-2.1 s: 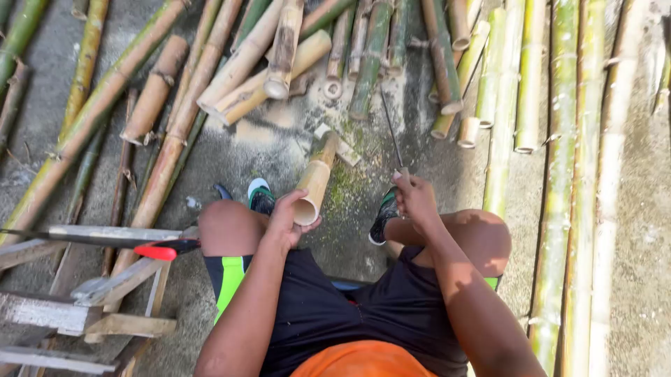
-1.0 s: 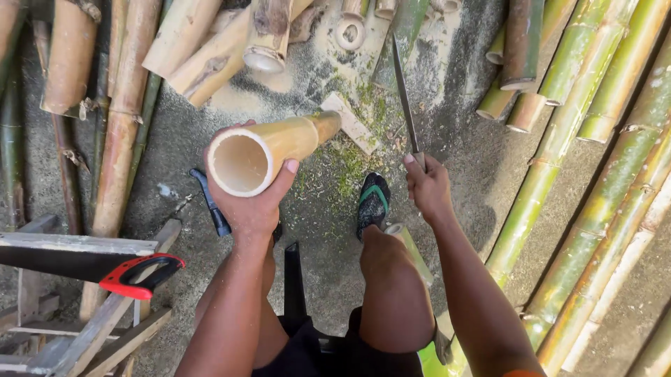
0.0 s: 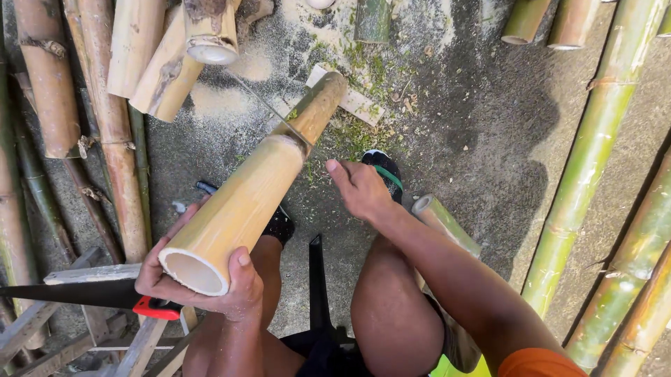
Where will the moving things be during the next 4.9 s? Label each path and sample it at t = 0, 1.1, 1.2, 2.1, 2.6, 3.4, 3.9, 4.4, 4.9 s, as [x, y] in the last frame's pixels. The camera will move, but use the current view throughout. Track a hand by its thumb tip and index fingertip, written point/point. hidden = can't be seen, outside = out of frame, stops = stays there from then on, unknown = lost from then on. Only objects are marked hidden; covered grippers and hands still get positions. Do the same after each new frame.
short bamboo tube: [262, 183] [251, 180] [247, 179] [263, 191] [269, 196] [278, 202] [278, 201] [273, 204] [278, 198]
long machete knife: [289, 126] [320, 121] [294, 137] [260, 168] [269, 159] [300, 160] [319, 140] [327, 124] [304, 155]
left hand: [236, 247]/[161, 243] [227, 255]/[156, 246] [223, 253]/[154, 242] [256, 276]/[178, 258] [262, 290]/[187, 270] [280, 305]/[212, 277] [283, 305]/[214, 270] [274, 309]/[203, 278] [287, 300]/[221, 274]
right hand: [327, 167]/[337, 183] [341, 149]/[359, 165] [337, 170]/[356, 185] [319, 179]/[341, 192] [327, 185]/[341, 192] [345, 172]/[366, 189] [352, 152]/[365, 173] [352, 156]/[369, 170] [341, 173]/[361, 181]

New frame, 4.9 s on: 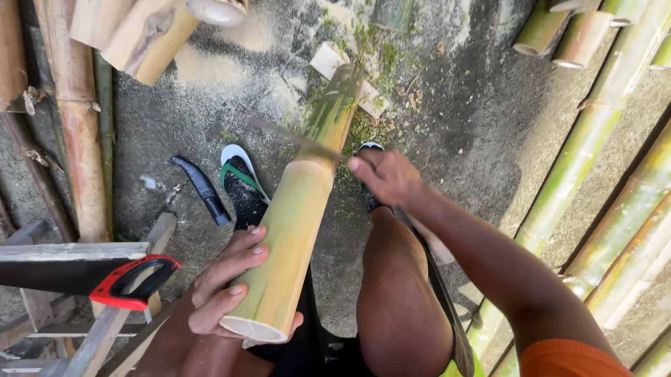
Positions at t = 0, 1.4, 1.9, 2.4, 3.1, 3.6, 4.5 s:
short bamboo tube: [299, 201] [310, 211] [307, 213] [305, 214] [298, 213] [274, 203] [317, 251]
long machete knife: [309, 143] [294, 158] [331, 137] [340, 129] [335, 139] [371, 109] [451, 157]
left hand: [304, 316]/[235, 290] [311, 336]/[261, 302] [310, 334]/[253, 302] [312, 330]/[262, 298] [306, 325]/[258, 293] [266, 280]/[180, 251] [310, 307]/[277, 290]
right hand: [351, 169]/[366, 176] [357, 163]/[371, 176] [364, 140]/[384, 166] [369, 155]/[390, 172] [371, 145]/[398, 167] [383, 149]/[385, 171] [442, 249]/[440, 240]

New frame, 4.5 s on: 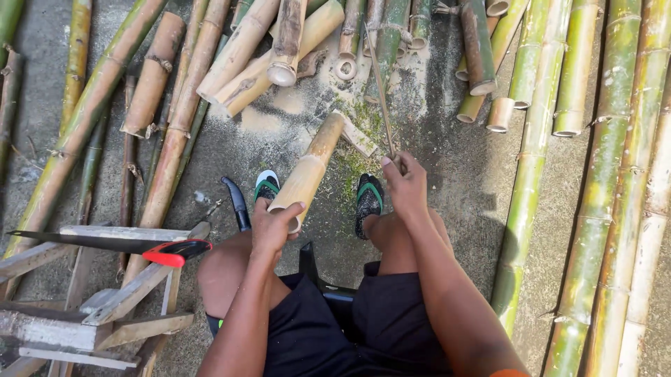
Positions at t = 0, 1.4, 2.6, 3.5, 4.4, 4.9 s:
short bamboo tube: [310, 170] [285, 135] [270, 126] stops
long machete knife: [382, 105] [363, 149] [334, 135] [335, 134] [357, 145] [354, 143]
left hand: [301, 204]/[281, 204] [250, 134]/[253, 136] [193, 116]/[229, 134] [193, 116]/[229, 135] [185, 117]/[222, 134] [187, 116]/[221, 133]
right hand: [383, 163]/[385, 167] [363, 180]/[366, 178] [350, 155]/[355, 167] [351, 155]/[356, 169] [361, 170]/[368, 184] [359, 167]/[366, 180]

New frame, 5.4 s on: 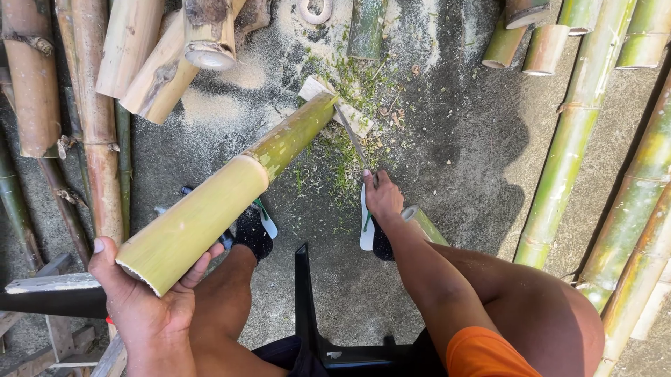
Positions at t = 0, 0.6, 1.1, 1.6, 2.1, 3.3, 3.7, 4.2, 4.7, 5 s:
short bamboo tube: [229, 191] [231, 189] [251, 193] [257, 204] [260, 205] [315, 224] [311, 217] [306, 214] stops
long machete knife: [353, 138] [334, 135] [283, 166] [356, 164] [287, 181] [304, 191] [302, 187] [294, 193] [294, 196] [296, 206]
left hand: [93, 243]/[169, 221] [92, 242]/[163, 219] [133, 241]/[192, 221] [140, 250]/[194, 230] [150, 246]/[202, 225] [317, 303]/[308, 252] [322, 306]/[305, 252] [311, 303]/[301, 253] [310, 308]/[294, 252] [315, 313]/[294, 256]
right hand: [367, 172]/[376, 182] [354, 174]/[364, 178] [315, 208]/[326, 203] [370, 200]/[383, 203] [323, 225]/[333, 214] [342, 210]/[365, 217] [339, 209]/[365, 217] [334, 210]/[357, 211] [337, 205]/[364, 205] [338, 211]/[367, 213]

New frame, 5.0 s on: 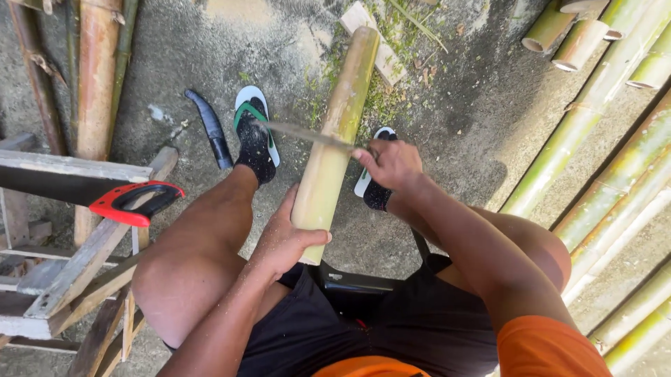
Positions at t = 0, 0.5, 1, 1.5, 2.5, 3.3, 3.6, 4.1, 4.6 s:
long machete knife: [312, 137] [311, 137] [322, 124] [309, 135] [335, 127] [307, 150] [333, 136] [325, 119] [335, 118]
left hand: [329, 238]/[310, 182] [330, 238]/[303, 177] [324, 242]/[294, 180] [324, 237]/[297, 178] [319, 245]/[286, 181] [318, 245]/[288, 180] [319, 247]/[287, 182] [324, 245]/[289, 179] [324, 245]/[289, 179]
right hand: [357, 151]/[379, 163] [356, 156]/[376, 162] [357, 151]/[377, 161] [352, 156]/[373, 162] [357, 151]/[378, 164] [349, 160]/[371, 162] [357, 154]/[380, 165] [357, 150]/[377, 163] [358, 137]/[372, 149]

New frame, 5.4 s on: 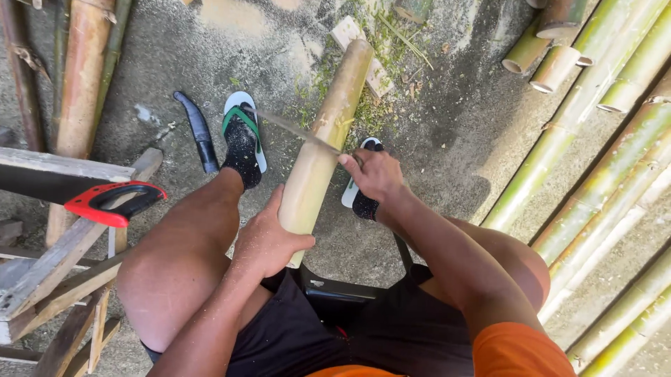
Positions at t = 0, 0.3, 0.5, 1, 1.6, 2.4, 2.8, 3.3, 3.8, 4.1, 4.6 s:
short bamboo tube: [323, 147] [326, 145] [325, 145] [326, 146] [326, 150] [345, 168] [346, 165] [345, 162] [341, 159] [340, 163] [340, 169]
long machete knife: [301, 133] [333, 128] [305, 136] [334, 132] [372, 91] [333, 136] [320, 149] [350, 111] [350, 127] [350, 127] [355, 131]
left hand: [309, 244]/[279, 181] [311, 243]/[285, 180] [312, 242]/[289, 182] [308, 250]/[280, 185] [309, 249]/[278, 186] [333, 250]/[331, 227] [330, 247]/[329, 227] [324, 245]/[325, 226] [318, 242]/[320, 228] [316, 246]/[316, 229] [318, 245]/[320, 235]
right hand: [347, 154]/[363, 170] [352, 149]/[366, 163] [347, 153]/[361, 163] [355, 152]/[367, 161] [388, 117]/[393, 134] [370, 163]/[379, 170] [365, 160]/[378, 173] [375, 140]/[384, 158] [372, 147]/[379, 158] [371, 143]/[379, 156] [368, 147]/[382, 168]

